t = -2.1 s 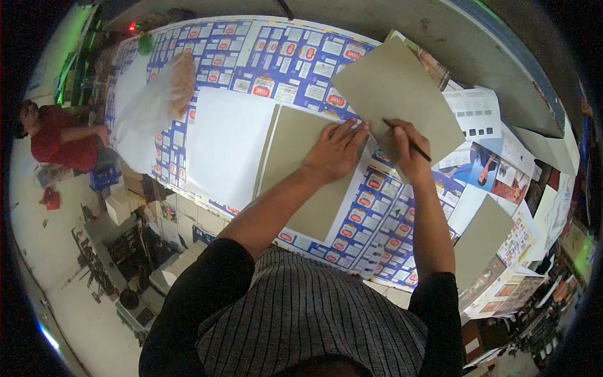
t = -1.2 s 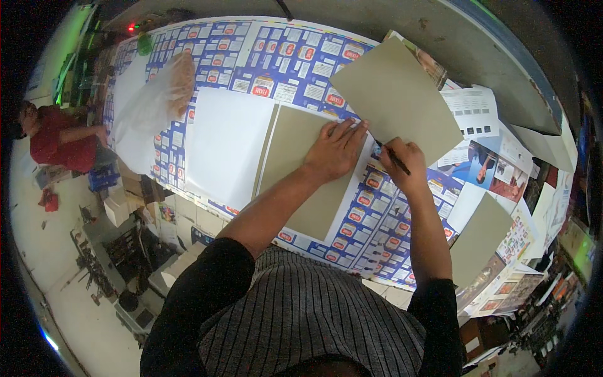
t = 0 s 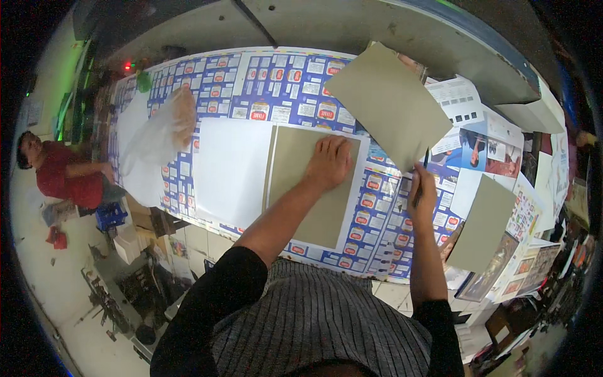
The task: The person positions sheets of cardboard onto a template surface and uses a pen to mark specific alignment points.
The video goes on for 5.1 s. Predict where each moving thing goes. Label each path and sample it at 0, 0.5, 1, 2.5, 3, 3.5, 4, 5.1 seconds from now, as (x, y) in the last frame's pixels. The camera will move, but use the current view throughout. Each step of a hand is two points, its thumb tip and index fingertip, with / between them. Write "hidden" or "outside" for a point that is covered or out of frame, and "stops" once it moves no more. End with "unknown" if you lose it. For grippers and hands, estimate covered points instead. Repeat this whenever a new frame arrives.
loose grey-green cardboard sheet: (390, 102) (391, 105) (391, 105) (393, 98) (393, 103) (440, 251) (374, 260) (373, 255)
black pen: (421, 179) (393, 275) (352, 303) (441, 103) (456, 101) (431, 295) (379, 297) (375, 302)
left hand: (348, 156)/(348, 140) (350, 161)/(353, 145) (319, 219)/(330, 202) (318, 234)/(340, 213) (316, 231)/(339, 212) (309, 227)/(336, 210) (316, 226)/(341, 228) (317, 242)/(330, 241)
right hand: (414, 173)/(415, 163) (390, 266)/(396, 259) (353, 297)/(364, 292) (412, 120)/(440, 92) (428, 107)/(448, 86) (429, 283)/(432, 275) (376, 284)/(383, 279) (370, 276)/(383, 290)

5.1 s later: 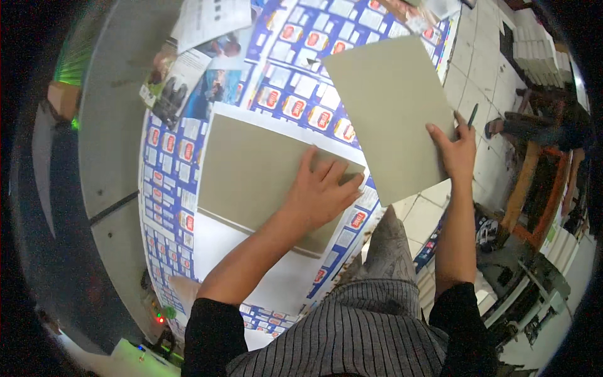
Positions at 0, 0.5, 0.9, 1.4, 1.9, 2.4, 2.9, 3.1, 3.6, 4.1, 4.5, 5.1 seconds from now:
loose grey-green cardboard sheet: (394, 113) (391, 115) (388, 118) (386, 117) stops
black pen: (468, 125) (473, 122) (472, 118) (471, 116) stops
left hand: (356, 190)/(358, 172) (354, 186)/(362, 156) (347, 180)/(362, 153) (348, 178)/(359, 151) (349, 178)/(359, 152) (349, 178)/(360, 143) stops

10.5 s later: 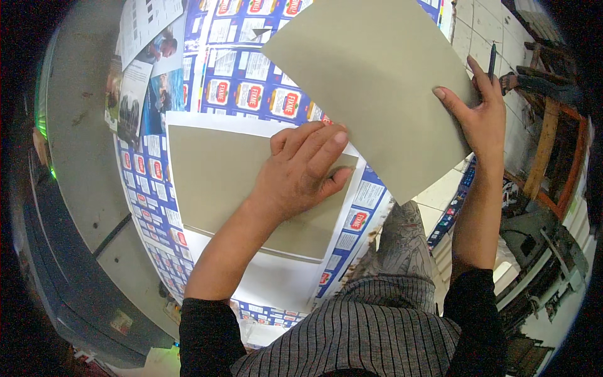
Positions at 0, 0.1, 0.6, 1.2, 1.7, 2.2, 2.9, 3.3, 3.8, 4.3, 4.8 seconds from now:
black pen: (491, 72) (491, 71) (489, 68) (489, 69) (489, 68) (489, 68) (490, 68) (483, 173) (390, 198) (376, 188) (400, 214)
right hand: (436, 90)/(470, 57) (436, 90)/(469, 56) (436, 90)/(465, 56) (436, 88)/(466, 54) (436, 89)/(466, 53) (436, 89)/(466, 54) (438, 90)/(472, 53) (424, 230)/(465, 139) (369, 186)/(376, 171) (356, 173)/(365, 164) (382, 201)/(390, 195)

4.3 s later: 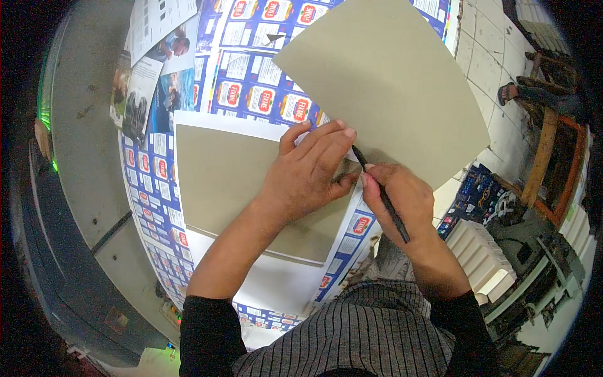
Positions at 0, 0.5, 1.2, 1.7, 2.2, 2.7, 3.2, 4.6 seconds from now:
loose grey-green cardboard sheet: (386, 94) (386, 94) (392, 85) (401, 82) stops
black pen: (381, 193) (402, 219) (489, 122) stops
right hand: (361, 179)/(371, 169) (386, 206)/(393, 200) (475, 98)/(475, 97) (484, 103)/(483, 103) unknown

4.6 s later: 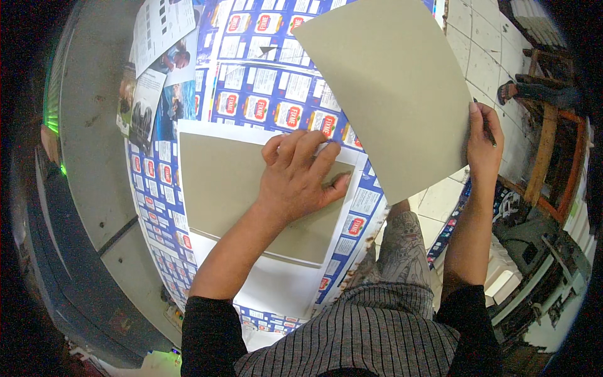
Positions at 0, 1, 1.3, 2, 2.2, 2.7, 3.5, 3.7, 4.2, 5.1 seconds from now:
loose grey-green cardboard sheet: (394, 85) (380, 92) stops
black pen: (485, 123) (478, 125) (478, 123) (478, 123) (477, 123) (477, 122) (452, 156) (424, 159) (410, 161) (397, 161)
right hand: (474, 103)/(472, 104) (467, 104)/(467, 105) (467, 103)/(467, 105) (467, 103)/(467, 104) (467, 103)/(466, 103) (465, 103)/(466, 103) (434, 152)/(435, 142) (399, 159)/(403, 154) (379, 162)/(388, 159) (366, 165)/(376, 160)

